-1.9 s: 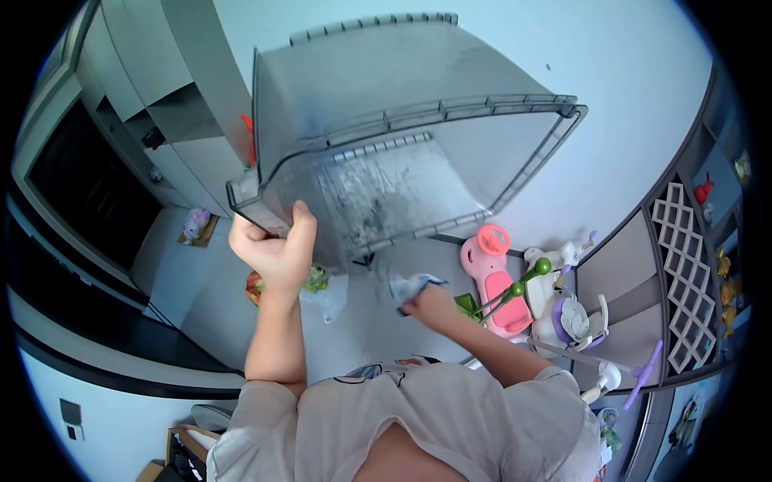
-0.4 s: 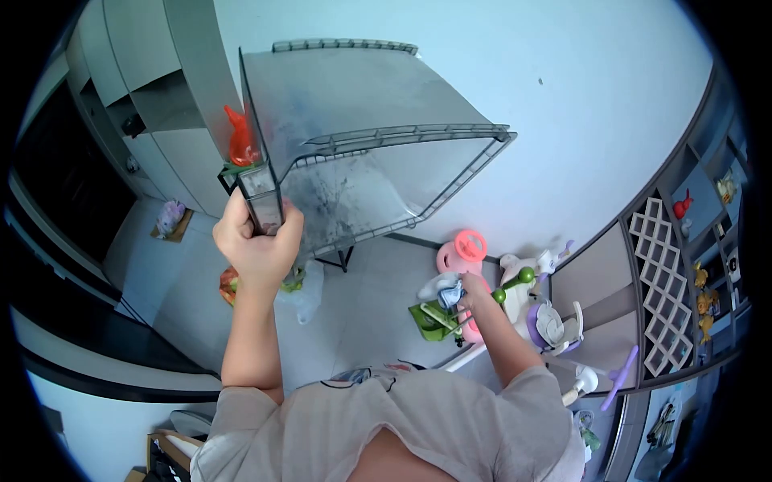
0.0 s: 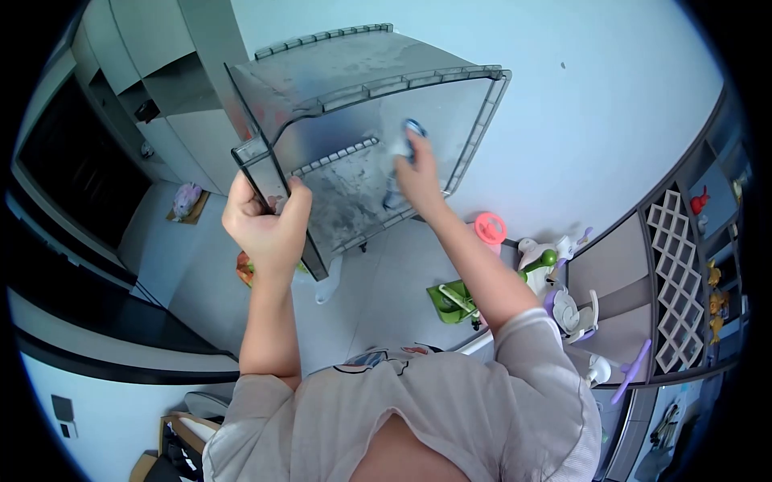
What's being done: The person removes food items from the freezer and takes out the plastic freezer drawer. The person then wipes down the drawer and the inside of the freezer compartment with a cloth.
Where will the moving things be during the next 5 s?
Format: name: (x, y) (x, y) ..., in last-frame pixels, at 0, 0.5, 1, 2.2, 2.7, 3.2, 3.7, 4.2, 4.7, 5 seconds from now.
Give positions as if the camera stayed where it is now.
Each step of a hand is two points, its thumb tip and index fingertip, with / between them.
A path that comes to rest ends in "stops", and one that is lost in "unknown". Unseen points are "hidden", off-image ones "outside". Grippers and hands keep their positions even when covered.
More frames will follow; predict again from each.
translucent grey plastic freezer drawer: (362, 139) (331, 150) (338, 160) (395, 101) (396, 104) (358, 147) (372, 155) (356, 158) (337, 143) (338, 157)
blue and white cloth: (403, 151) (361, 149) (386, 192) (407, 195) (410, 203) (425, 156) (331, 192) (356, 293) (366, 148) (307, 190)
left hand: (292, 177)/(283, 167) (262, 208)/(248, 205) (247, 213)/(235, 211) (297, 152)/(268, 117) (294, 111)/(276, 90) (273, 155)/(266, 140) (292, 175)/(286, 176) (243, 189)/(233, 160) (236, 180)/(227, 152) (229, 192)/(216, 166)
right hand: (401, 154)/(405, 134) (349, 167)/(364, 147) (377, 207)/(389, 200) (428, 185)/(424, 172) (426, 198)/(426, 184) (440, 160)/(447, 135) (324, 209)/(332, 198) (357, 305)/(366, 295) (361, 166)/(371, 153) (298, 187)/(296, 177)

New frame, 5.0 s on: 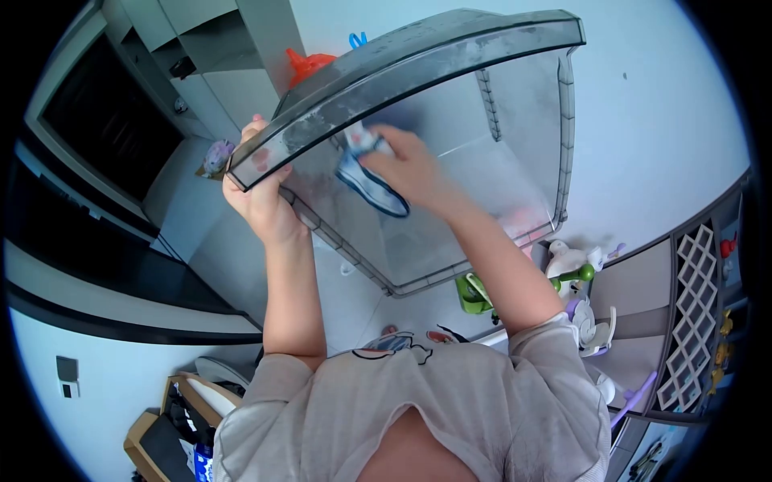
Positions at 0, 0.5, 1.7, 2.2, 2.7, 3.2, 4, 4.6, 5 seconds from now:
translucent grey plastic freezer drawer: (420, 145) (416, 142) (406, 167) (399, 157) (347, 123) (352, 149) (322, 129) (397, 155) (394, 142)
blue and white cloth: (369, 172) (373, 269) (348, 185) (378, 302) (403, 159) (335, 213) (400, 158) (417, 39) (465, 0)
left hand: (279, 169)/(265, 136) (254, 154)/(246, 125) (274, 152)/(267, 129) (263, 137)/(258, 118) (221, 134)/(207, 104) (228, 184)/(214, 153) (170, 179)/(148, 135) (237, 152)/(225, 130) (246, 145)/(234, 117)
right hand: (361, 169)/(357, 155) (385, 295)/(379, 279) (354, 200)/(356, 192) (391, 320)/(388, 308) (415, 175)/(405, 140) (337, 226)/(330, 203) (417, 143)/(420, 113) (420, 33)/(408, 17) (445, 2)/outside

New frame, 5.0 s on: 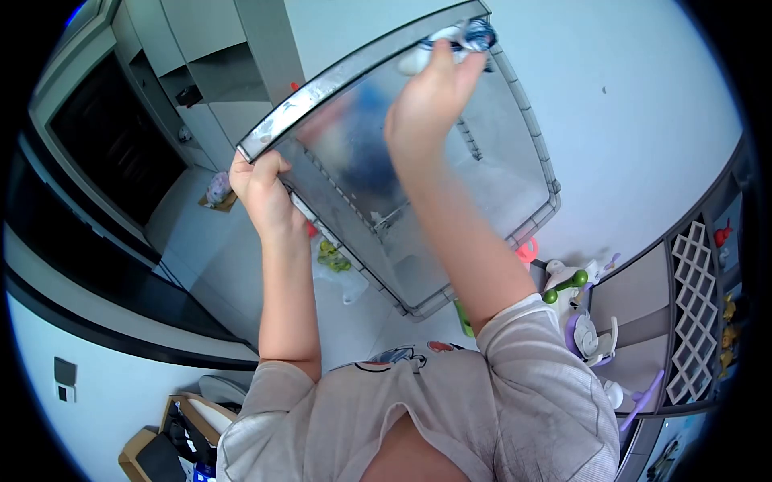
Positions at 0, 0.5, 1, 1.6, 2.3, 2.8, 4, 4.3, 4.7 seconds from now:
translucent grey plastic freezer drawer: (404, 157) (415, 169) (406, 196) (401, 201) (408, 228) (419, 212) (368, 178) (408, 186) (427, 177)
blue and white cloth: (456, 42) (316, 157) (417, 92) (492, 130) (457, 217) (428, 295) (421, 165) (368, 242) (354, 212)
left hand: (283, 156)/(275, 132) (302, 156)/(298, 135) (305, 174)/(305, 145) (299, 158)/(306, 133) (335, 168)/(344, 147) (339, 154)/(347, 128) (293, 167)/(284, 144) (319, 167)/(315, 139) (315, 158)/(309, 131)
right hand: (441, 45)/(451, 33) (310, 135)/(301, 132) (437, 118)/(433, 77) (511, 136)/(503, 117) (446, 233)/(442, 217) (445, 326)/(420, 306) (422, 181)/(414, 171) (386, 262)/(363, 250) (516, 318)/(504, 319)

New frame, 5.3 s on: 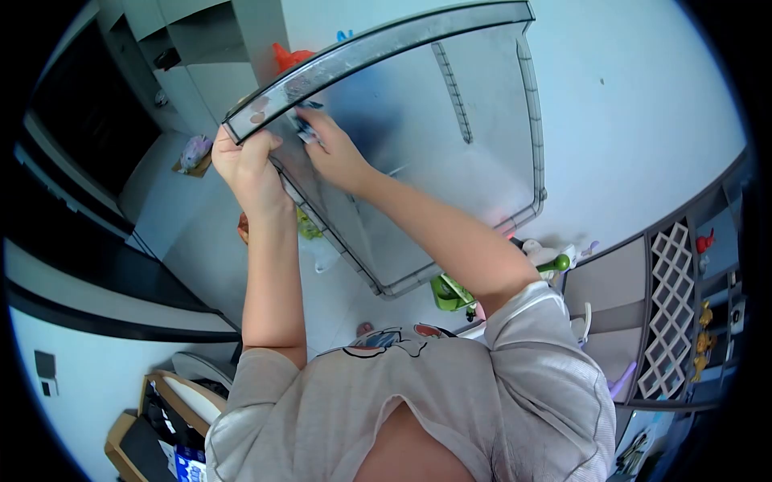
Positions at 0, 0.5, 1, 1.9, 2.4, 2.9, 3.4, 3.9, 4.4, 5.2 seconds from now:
translucent grey plastic freezer drawer: (404, 145) (407, 172) (416, 170) (337, 200) (288, 243) (240, 313) (272, 476) outside outside outside
blue and white cloth: (304, 123) (341, 195) (416, 266) (408, 246) (342, 216) (274, 251) (290, 271) (291, 450) outside outside
left hand: (269, 137)/(262, 107) (318, 152)/(319, 126) (332, 147)/(334, 123) (252, 234)/(244, 220) (244, 306)/(249, 295) (197, 355)/(195, 357) outside outside outside outside
right hand: (308, 138)/(299, 111) (341, 211)/(330, 169) (427, 304)/(416, 288) (401, 231)/(396, 230) (342, 210)/(348, 214) (276, 240)/(276, 235) (285, 273)/(288, 266) (288, 446)/(284, 447) outside outside

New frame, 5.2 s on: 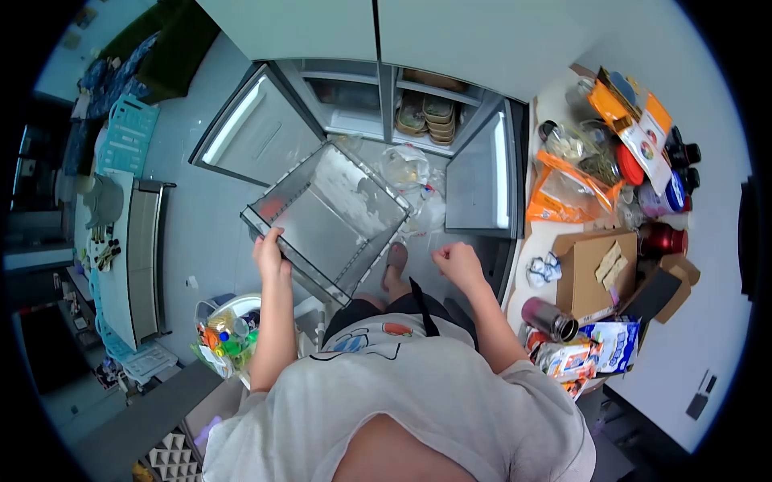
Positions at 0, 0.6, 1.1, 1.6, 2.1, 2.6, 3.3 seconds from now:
translucent grey plastic freezer drawer: (328, 219) (304, 172) (306, 167) (320, 165) (316, 159) (318, 165) (312, 161)
blue and white cloth: (544, 269) (545, 259) (379, 202) (367, 116) (370, 131) (372, 96) (332, 107)
left hand: (280, 229)/(273, 229) (284, 169)/(279, 172) (305, 164)/(300, 173) (312, 169)/(309, 175) (308, 171)/(308, 171) (311, 183)/(312, 179) (311, 175)/(309, 175)
right hand: (438, 253)/(444, 261) (541, 265)/(555, 257) (386, 202)/(386, 201) (372, 125)/(373, 118) (375, 141)/(377, 134) (371, 97)/(375, 91) (341, 108)/(337, 103)

